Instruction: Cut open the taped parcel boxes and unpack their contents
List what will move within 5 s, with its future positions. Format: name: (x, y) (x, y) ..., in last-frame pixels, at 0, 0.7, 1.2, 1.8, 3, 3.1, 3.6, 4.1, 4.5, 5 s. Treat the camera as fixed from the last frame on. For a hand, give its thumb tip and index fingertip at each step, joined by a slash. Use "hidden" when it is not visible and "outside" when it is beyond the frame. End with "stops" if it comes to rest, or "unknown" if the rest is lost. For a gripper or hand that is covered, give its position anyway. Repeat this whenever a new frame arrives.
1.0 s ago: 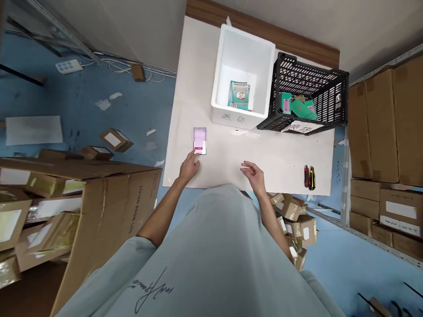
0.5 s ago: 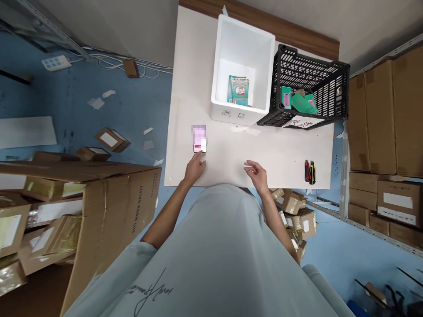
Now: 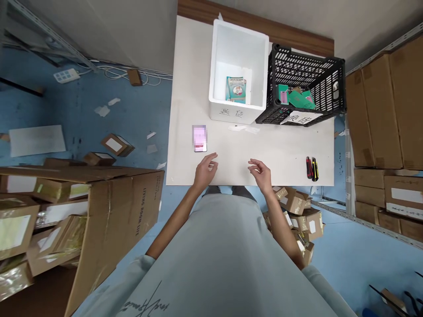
large open cardboard carton: (76, 236) (76, 236) (76, 236) (76, 236) (15, 257) (26, 257) (49, 253) (55, 251) stops
long parcel box with shiny yellow tape: (56, 242) (56, 242) (56, 242) (56, 242) (56, 242) (56, 242) (56, 242) (87, 250) (59, 280) (129, 208)
left hand: (216, 163)/(219, 156) (243, 187)/(243, 178) (227, 204)/(223, 196) (105, 299)/(95, 295) (109, 265)/(118, 258) (117, 263)/(126, 258) (126, 262)/(129, 256) unknown
right hand: (249, 167)/(250, 160) (268, 179)/(266, 171) (256, 188)/(253, 179) (145, 251)/(146, 233) (114, 232)/(119, 231) (120, 230)/(125, 229) (124, 234)/(129, 229) (105, 229)/(107, 224) (85, 262)/(94, 248) (171, 216)/(173, 199)

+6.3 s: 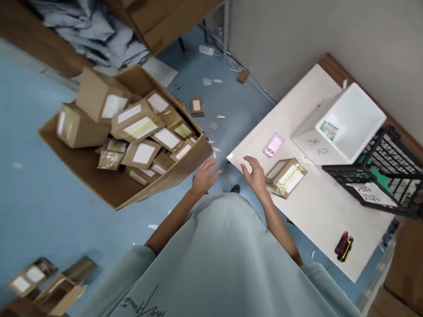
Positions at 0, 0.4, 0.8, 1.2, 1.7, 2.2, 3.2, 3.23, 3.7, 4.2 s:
parcel box with yellow tape over its label: (135, 122) (135, 122) (134, 121) (150, 111) (298, 169) (306, 196) (303, 193) stops
left hand: (220, 171)/(220, 164) (141, 160)/(133, 154) (129, 137)/(122, 131) (128, 138)/(137, 133) (263, 193)/(268, 185) (295, 210)/(292, 209) (149, 168)/(155, 164) (141, 169)/(147, 165) (87, 161)/(94, 161) (103, 122)/(102, 122)
right hand: (242, 164)/(241, 158) (163, 147)/(168, 140) unknown

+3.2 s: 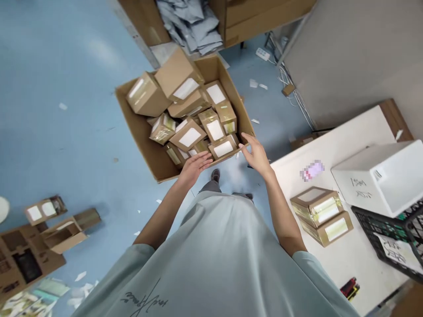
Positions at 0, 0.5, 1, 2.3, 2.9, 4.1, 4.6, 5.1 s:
long parcel box with shiny yellow tape: (317, 206) (317, 206) (317, 206) (317, 206) (320, 202) (343, 217) (334, 218) (311, 217)
parcel box with yellow tape over its label: (330, 228) (330, 228) (330, 228) (330, 228) (330, 228) (357, 238) (362, 243) (359, 241)
brown parcel box with white label: (179, 77) (179, 77) (179, 80) (367, 265) (335, 240) (372, 260) (377, 266) (377, 266)
left hand: (207, 156)/(208, 153) (158, 132)/(159, 133) (175, 99)/(170, 98) (348, 269)/(344, 267) (331, 212)/(322, 202) (351, 235)/(339, 219) (339, 236)/(331, 218) (312, 210)/(305, 199)
right hand: (239, 143)/(237, 133) (182, 106)/(190, 101) unknown

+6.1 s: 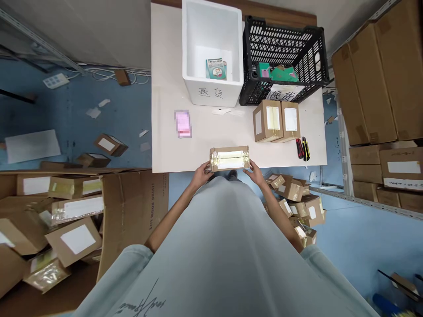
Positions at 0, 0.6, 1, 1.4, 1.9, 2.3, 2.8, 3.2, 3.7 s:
long parcel box with shiny yellow tape: (230, 158) (226, 155) (226, 155) (227, 155) (226, 154) (236, 149) (237, 148) (225, 151) (209, 154)
left hand: (215, 172)/(213, 161) (209, 159)/(209, 159) (213, 169)/(210, 167) (208, 156)/(207, 154) (207, 154)/(205, 153) (229, 156)/(227, 150) (234, 156)/(231, 149) (210, 154)/(206, 153) (190, 159)/(188, 160)
right hand: (242, 169)/(244, 158) (242, 156)/(241, 157) (241, 168)/(239, 164) (243, 154)/(243, 154) (243, 153)/(244, 153) (255, 150)/(252, 151) (255, 150)/(253, 153) (241, 151)/(240, 152) (205, 161)/(209, 159)

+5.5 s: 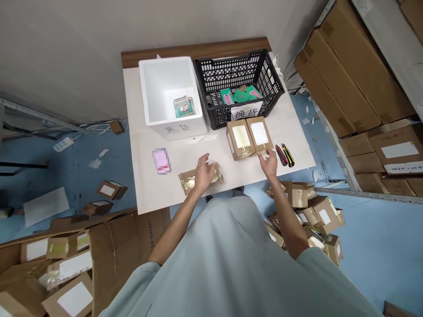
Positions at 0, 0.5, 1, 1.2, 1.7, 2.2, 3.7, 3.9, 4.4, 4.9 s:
parcel box with yellow tape over its label: (241, 139) (242, 136) (250, 129) stops
brown parcel box with white label: (260, 135) (263, 130) (269, 126) stops
yellow and black utility knife: (288, 155) (288, 155) (288, 155) (288, 155) (288, 155) (287, 150) (193, 182) (193, 181) (190, 181) (194, 177)
left hand: (214, 163)/(209, 154) (244, 150)/(237, 141) (249, 145)/(242, 140) (242, 151)/(236, 147) (209, 166)/(203, 163) (185, 182)/(180, 176) (190, 185)/(190, 178) stops
right hand: (257, 152)/(262, 148) (264, 142)/(266, 138) unknown

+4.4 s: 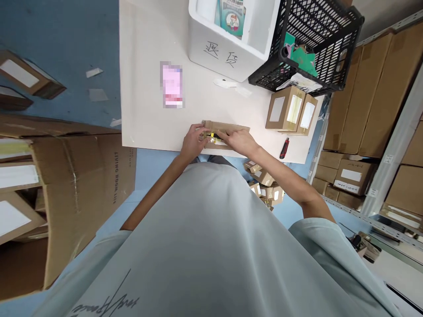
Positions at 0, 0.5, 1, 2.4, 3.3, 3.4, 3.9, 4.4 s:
yellow and black utility knife: (216, 136) (223, 134) (235, 134) (251, 139) (255, 140) (256, 142) (260, 143) (273, 139)
right hand: (227, 139)/(216, 131) (235, 137)/(224, 132) (239, 138)/(231, 131) (261, 143)/(250, 136) (265, 144)/(255, 140) (265, 145)/(256, 141) (271, 147)/(260, 144) (272, 144)/(266, 136)

